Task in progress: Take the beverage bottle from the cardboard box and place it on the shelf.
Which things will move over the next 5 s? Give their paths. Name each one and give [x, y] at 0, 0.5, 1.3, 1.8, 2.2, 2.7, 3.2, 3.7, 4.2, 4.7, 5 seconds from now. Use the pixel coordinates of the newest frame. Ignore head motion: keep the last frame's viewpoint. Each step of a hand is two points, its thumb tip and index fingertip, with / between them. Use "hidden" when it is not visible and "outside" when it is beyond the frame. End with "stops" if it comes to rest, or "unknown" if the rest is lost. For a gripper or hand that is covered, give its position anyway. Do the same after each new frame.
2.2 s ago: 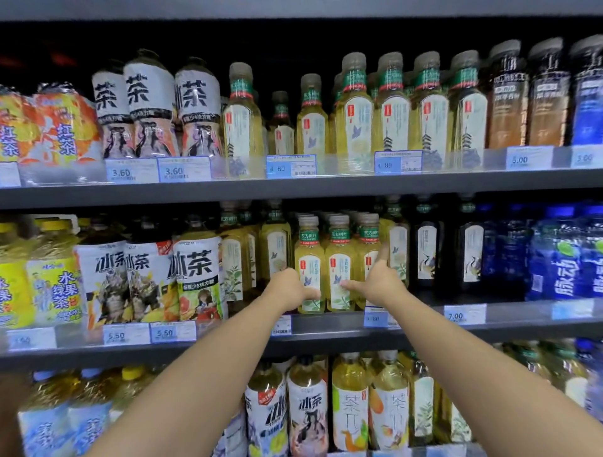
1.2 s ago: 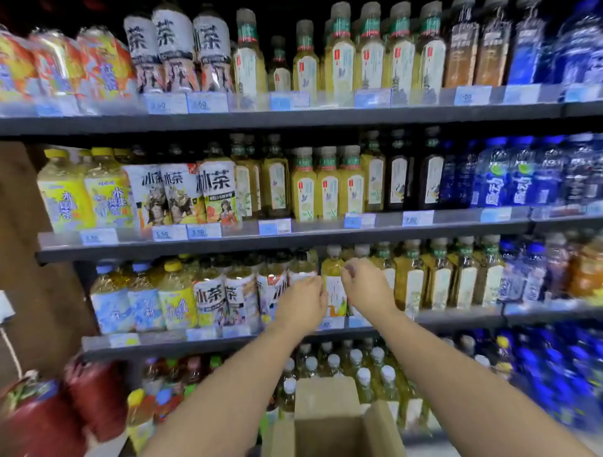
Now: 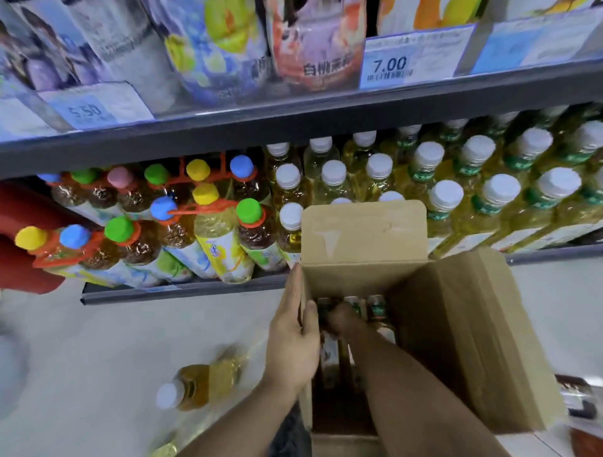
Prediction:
small green tea bottle: [328, 347] [334, 334] [315, 343] [285, 297] [289, 282] [283, 298] hidden hidden hidden hidden hidden
small green tea bottle: [353, 356] [353, 356] [353, 356] [353, 342] [353, 331] [353, 317] hidden hidden hidden hidden hidden
left hand: [308, 300]/[297, 263] [310, 298]/[295, 261] [362, 329]/[303, 304] [313, 299]/[279, 265] [312, 292]/[281, 255] [312, 303]/[279, 274] unknown
right hand: [322, 317]/[324, 323] [323, 329]/[328, 327] [345, 294]/[341, 267] unknown

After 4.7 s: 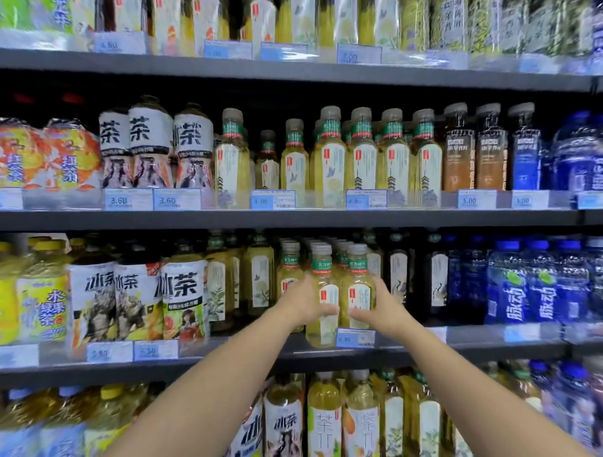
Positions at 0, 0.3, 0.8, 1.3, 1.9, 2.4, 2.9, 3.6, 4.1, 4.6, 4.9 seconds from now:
small green tea bottle: outside outside outside outside outside outside outside outside [299, 334] [291, 286] [294, 296]
left hand: [343, 309]/[321, 285] [330, 314]/[310, 296] [312, 356]/[311, 365] outside outside outside outside outside [306, 364]/[281, 309] [291, 293]/[271, 256] [293, 303]/[282, 278]
right hand: [346, 311]/[364, 281] [348, 321]/[353, 305] [372, 349]/[371, 362] outside outside outside outside outside [268, 316]/[302, 325] [268, 255]/[287, 256] [285, 266]/[298, 263]

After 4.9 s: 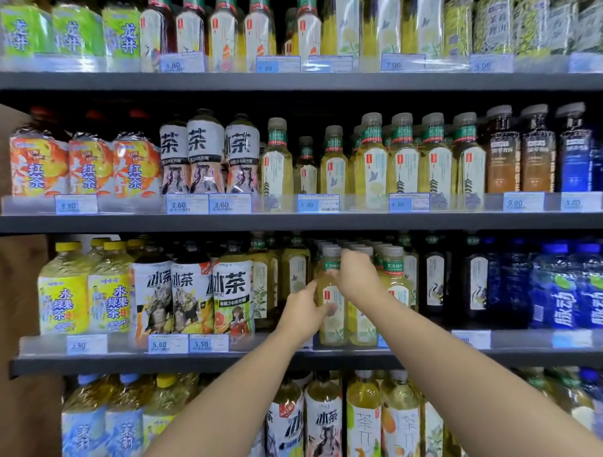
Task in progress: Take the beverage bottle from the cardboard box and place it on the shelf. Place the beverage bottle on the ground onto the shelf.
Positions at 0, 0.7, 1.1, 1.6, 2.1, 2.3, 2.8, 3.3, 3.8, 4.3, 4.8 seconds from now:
large yellow tea bottle: outside outside outside outside outside outside outside outside outside [230, 424] [288, 291]
large pale yellow tea bottle: hidden hidden hidden outside outside outside outside outside outside outside [224, 304]
left hand: [337, 303]/[324, 279] [316, 330]/[310, 318] outside outside outside outside outside outside outside [137, 408]/[130, 363] [242, 266]/[234, 240]
right hand: [328, 269]/[340, 265] [338, 322]/[335, 330] outside outside outside outside outside outside outside [222, 378]/[223, 341] [292, 262]/[278, 240]

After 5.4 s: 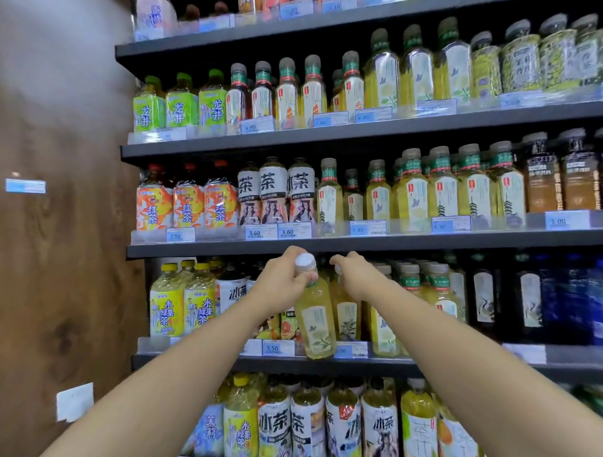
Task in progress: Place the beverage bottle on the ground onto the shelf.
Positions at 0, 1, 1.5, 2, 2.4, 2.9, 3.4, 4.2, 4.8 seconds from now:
large yellow tea bottle: [346, 306] [337, 295] [340, 291] [337, 287] [337, 290] [338, 294] stops
large pale yellow tea bottle: [314, 309] [311, 306] [313, 305] [313, 304] [312, 328] [316, 352] [319, 401] [303, 382] [304, 382]
left hand: [316, 270]/[308, 253] [318, 265]/[312, 252] [319, 264]/[312, 252] [318, 263]/[313, 252] [315, 276]/[310, 267] [307, 304]/[302, 293] [318, 347]/[312, 335] [306, 325]/[301, 315] [306, 327]/[302, 316]
right hand: [344, 277]/[331, 260] [329, 277]/[351, 262] [332, 306]/[364, 284] [324, 309]/[359, 289] [324, 308]/[358, 291] [323, 309]/[358, 288] [327, 312]/[357, 287] [327, 310]/[356, 280] [324, 309]/[355, 280]

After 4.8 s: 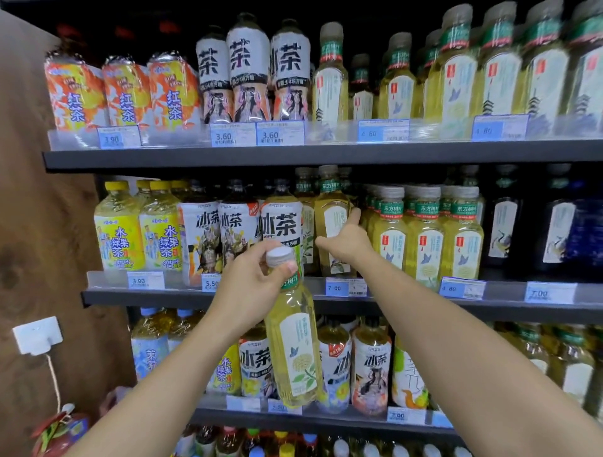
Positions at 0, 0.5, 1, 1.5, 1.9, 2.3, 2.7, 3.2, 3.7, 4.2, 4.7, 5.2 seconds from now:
large yellow tea bottle: [334, 221] [332, 208] [338, 208] [323, 192] [317, 169] stops
large pale yellow tea bottle: [291, 332] [290, 333] [287, 329] [284, 319] [288, 318] [326, 285] [343, 249] [332, 232] [338, 227] [328, 226] stops
left hand: [294, 261]/[289, 247] [293, 255]/[287, 237] [286, 252]/[282, 238] [287, 253]/[282, 237] [294, 244]/[289, 226] [310, 195]/[304, 200] [308, 230]/[313, 227] [315, 293]/[312, 264] [320, 289]/[316, 272] [317, 296]/[316, 284] [319, 294]/[317, 281] [318, 289]/[317, 282]
right hand: [316, 240]/[355, 206] [315, 233]/[350, 198] [326, 226]/[365, 198] [318, 237]/[346, 204] [312, 244]/[321, 237] [286, 288]/[325, 217] [307, 233]/[342, 199] [307, 221]/[343, 194] [313, 216]/[342, 200] [305, 220]/[339, 195] [307, 221]/[341, 197] [301, 220]/[347, 200]

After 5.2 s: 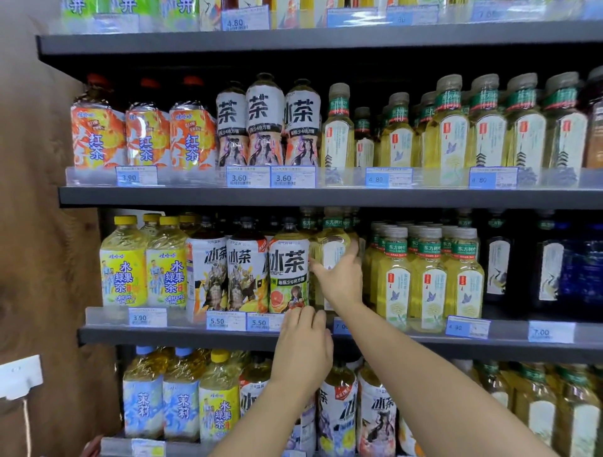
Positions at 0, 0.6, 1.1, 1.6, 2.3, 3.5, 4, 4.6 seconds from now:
left hand: [327, 328]/[324, 321] [330, 321]/[323, 319] [331, 322]/[325, 317] [332, 325]/[331, 306] [371, 312]/[362, 277] [476, 322]/[468, 290] outside outside
right hand: [308, 257]/[352, 239] [310, 266]/[340, 232] [317, 268]/[350, 234] [320, 262]/[368, 239] [370, 271]/[374, 251] [483, 300]/[489, 281] outside outside

